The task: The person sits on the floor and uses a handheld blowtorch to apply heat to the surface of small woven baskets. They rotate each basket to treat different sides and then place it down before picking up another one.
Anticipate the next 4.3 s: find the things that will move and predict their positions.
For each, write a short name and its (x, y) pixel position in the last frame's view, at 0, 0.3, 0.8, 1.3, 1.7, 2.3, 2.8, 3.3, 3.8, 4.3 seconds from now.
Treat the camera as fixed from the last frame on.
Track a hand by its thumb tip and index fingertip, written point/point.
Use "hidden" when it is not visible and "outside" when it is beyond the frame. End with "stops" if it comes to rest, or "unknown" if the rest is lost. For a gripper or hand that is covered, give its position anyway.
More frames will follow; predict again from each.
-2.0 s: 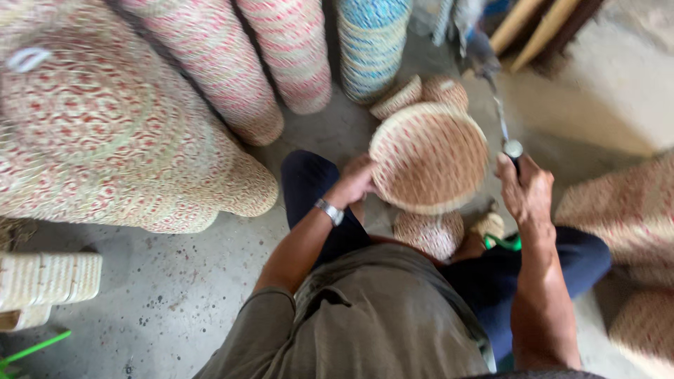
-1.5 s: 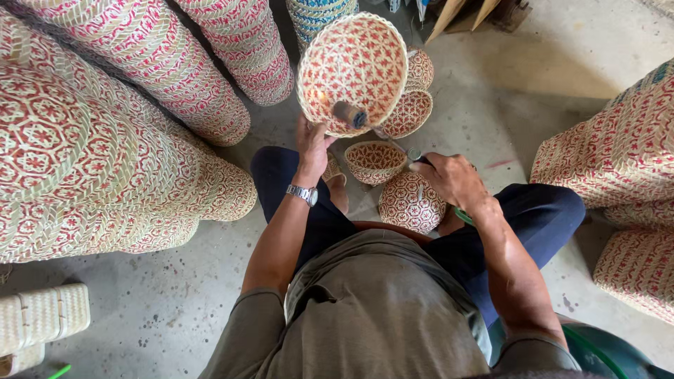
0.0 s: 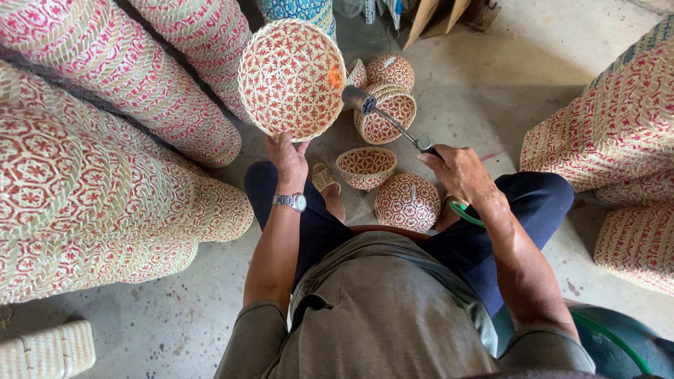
gas blowtorch with green hose: (402, 131) (410, 123) (422, 112) (434, 108) (392, 116) (426, 95) (426, 88) (417, 124) (399, 113) (440, 127)
red-patterned woven dome basket: (292, 80) (303, 85) (322, 90) (344, 99) (359, 113) (369, 134) (368, 102) (317, 66) (341, 82) (323, 94)
left hand: (290, 130)/(273, 121) (290, 130)/(275, 117) (298, 130)/(289, 112) (313, 128)/(311, 117) (321, 130)/(321, 122) (326, 101)/(319, 88) (360, 155)/(350, 142) (302, 119)/(285, 104) (316, 124)/(302, 115) (292, 125)/(287, 114)
right hand: (420, 158)/(433, 161) (427, 152)/(439, 159) (437, 139)/(448, 157) (445, 137)/(457, 145) (415, 147)/(427, 152) (420, 135)/(429, 145) (413, 130)/(420, 137) (436, 150)/(445, 162) (409, 141)/(419, 148) (461, 158)/(464, 177)

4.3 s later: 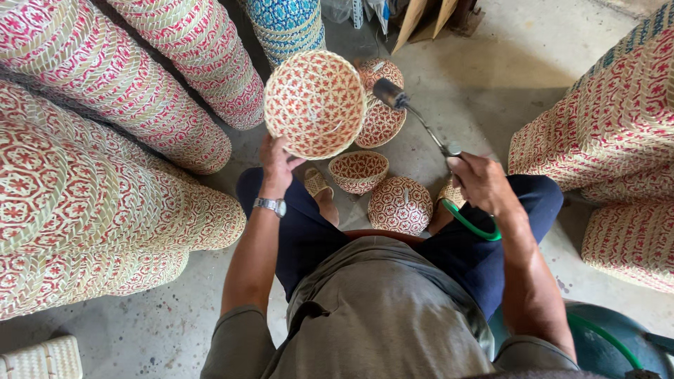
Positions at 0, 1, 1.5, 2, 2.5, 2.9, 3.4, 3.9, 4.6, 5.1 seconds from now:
gas blowtorch with green hose: (430, 133) (451, 89) (432, 104) (418, 111) (427, 106) (447, 96) (442, 96) (442, 89) stops
red-patterned woven dome basket: (315, 104) (243, 127) (202, 121) outside outside outside hidden hidden hidden hidden
red-patterned woven dome basket: (358, 172) (358, 172) (358, 172) (358, 172) (358, 172) (358, 172) (350, 167) (344, 172) (342, 178) (336, 160)
left hand: (285, 135)/(279, 124) (243, 149)/(236, 147) (204, 172)/(165, 158) outside outside (178, 150)/(154, 126) (346, 193)/(351, 179) (338, 171)/(339, 177) (338, 193)/(342, 194) (334, 191)/(333, 179)
right hand: (451, 162)/(455, 181) (466, 111)/(461, 128) (447, 125)/(446, 139) (431, 131)/(432, 144) (438, 127)/(437, 140) (441, 130)/(446, 134) (440, 123)/(440, 125) (434, 126)/(440, 131) (444, 120)/(445, 133) (436, 129)/(445, 129)

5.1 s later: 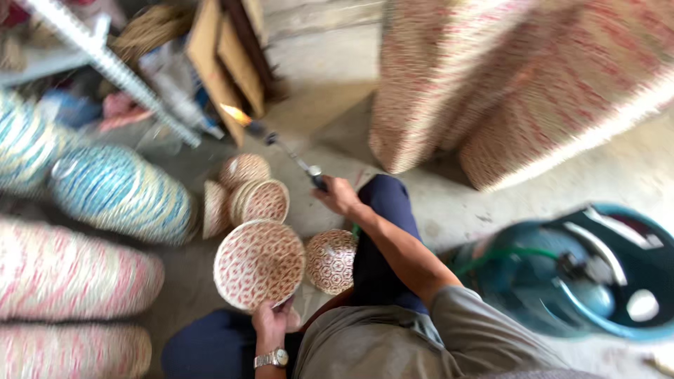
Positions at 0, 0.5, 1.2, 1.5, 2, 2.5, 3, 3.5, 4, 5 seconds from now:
gas blowtorch with green hose: (297, 160) (298, 163) (313, 160) (315, 161) (321, 161) (307, 153) (290, 156) (269, 208) (279, 198) (278, 194)
red-patterned woven dome basket: (260, 265) (258, 278) (253, 272) (255, 271) (256, 268) (215, 236) (180, 226) (155, 221) (162, 218) (219, 209)
left hand: (274, 296)/(268, 283) (276, 299)/(275, 285) (266, 303)/(264, 291) (267, 304)/(262, 292) (267, 303)/(260, 294) (232, 270)/(229, 262) (201, 259)/(190, 253) (178, 257)/(173, 251) (162, 262)/(158, 258) (199, 243)/(198, 239)
right hand: (313, 192)/(321, 186) (315, 195)/(323, 189) (323, 195)/(331, 190) (327, 196)/(334, 191) (328, 195)/(341, 193) (319, 181)/(328, 188) (309, 181)/(317, 182) (300, 220)/(300, 211) (302, 211)/(314, 212) (301, 206)/(315, 204)

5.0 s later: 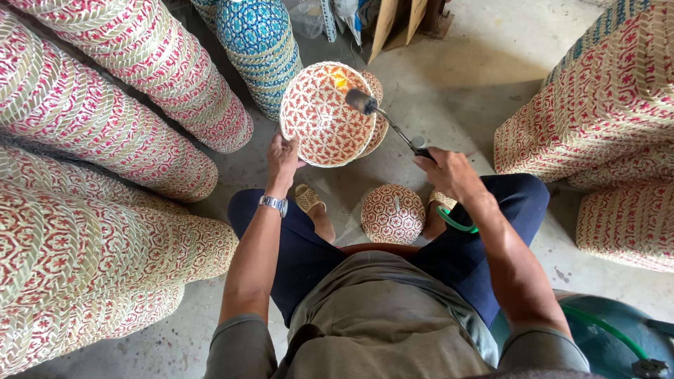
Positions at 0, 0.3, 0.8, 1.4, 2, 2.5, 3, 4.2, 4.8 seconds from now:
gas blowtorch with green hose: (399, 132) (374, 128) (365, 134) (368, 164) (430, 106) (414, 105) (422, 129) (393, 111) (428, 108)
red-patterned woven dome basket: (327, 114) (332, 119) (330, 110) (321, 108) (356, 146) (357, 149) (294, 108) (330, 118) (313, 108)
left hand: (295, 136)/(294, 131) (301, 138)/(298, 132) (302, 141)/(300, 134) (295, 140)/(286, 131) (307, 154)/(315, 153) (386, 219)/(384, 188) (299, 166)/(302, 155) (312, 175)/(312, 167) (301, 162)/(307, 152)
right hand: (415, 157)/(427, 163) (397, 157)/(409, 157) (385, 165)/(395, 163) (391, 181)/(398, 178) (416, 146)/(438, 155) (405, 144)/(416, 152) (442, 159)/(453, 174) (411, 144)/(429, 142) (448, 140)/(459, 155)

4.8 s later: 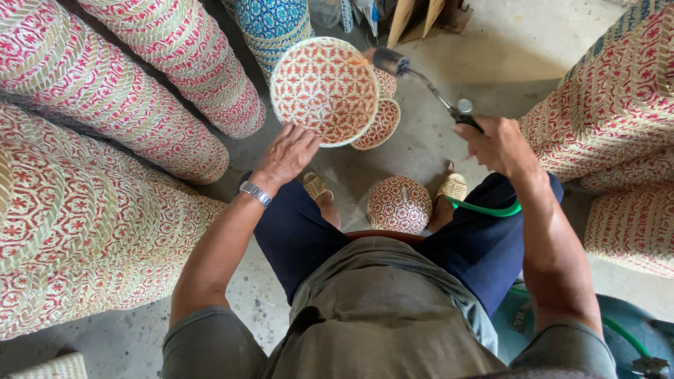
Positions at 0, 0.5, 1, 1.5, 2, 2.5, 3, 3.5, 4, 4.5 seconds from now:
gas blowtorch with green hose: (439, 96) (444, 107) (415, 119) (419, 119) (427, 100) (426, 109) (392, 119) (426, 105) (409, 138) (420, 110)
red-patterned woven dome basket: (324, 92) (295, 90) (282, 80) (287, 78) (305, 88) (289, 87) (306, 86) (301, 88) (291, 84) (282, 76)
left hand: (310, 146)/(316, 136) (251, 113)/(257, 100) (247, 111)/(249, 97) (253, 100)/(259, 87) (268, 103)/(275, 92) (245, 111)/(252, 102) (278, 105)/(282, 94) (256, 110)/(262, 99) (246, 107)/(248, 99) (240, 109)/(251, 93)
right hand: (457, 128)/(468, 144) (469, 134)/(480, 156) (442, 146)/(456, 165) (448, 143)/(460, 160) (450, 128)/(464, 148) (447, 136)/(460, 156) (423, 142)/(431, 149) (450, 131)/(464, 149) (436, 159)/(448, 161) (443, 135)/(456, 150)

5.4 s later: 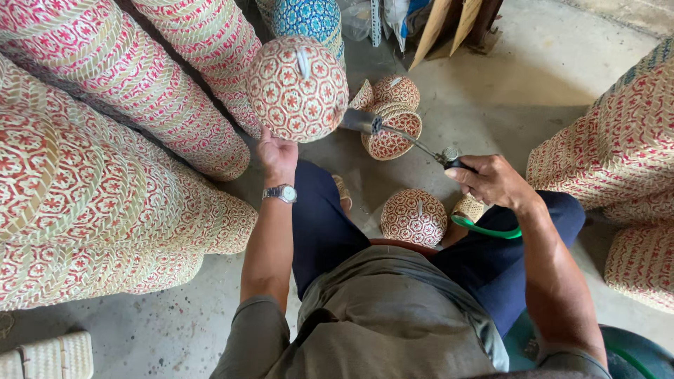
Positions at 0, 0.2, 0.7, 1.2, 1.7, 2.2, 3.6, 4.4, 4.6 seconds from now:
gas blowtorch with green hose: (419, 144) (450, 111) (448, 103) (438, 109) (457, 107) (493, 128) hidden (411, 127) (431, 121)
red-patterned woven dome basket: (297, 88) (279, 97) (266, 142) (256, 193) stops
short stack of red-patterned woven dome baskets: (413, 218) (413, 218) (413, 218) (413, 218) (413, 218) (404, 220) (389, 159) (402, 194) (411, 196)
left hand: (260, 123)/(272, 107) (248, 129)/(256, 114) (238, 175)/(241, 164) (267, 223)/(266, 224) (276, 168)/(261, 160) (412, 225)/(411, 211) (352, 171)/(349, 168) (386, 182)/(382, 166) (386, 194)/(374, 183)
right hand: (451, 171)/(463, 185) (470, 149)/(476, 170) (462, 136)/(468, 159) (450, 137)/(454, 155) (460, 136)/(464, 146) (480, 136)/(481, 142) (417, 139)/(428, 143) (404, 178)/(414, 177) (411, 173)/(423, 172)

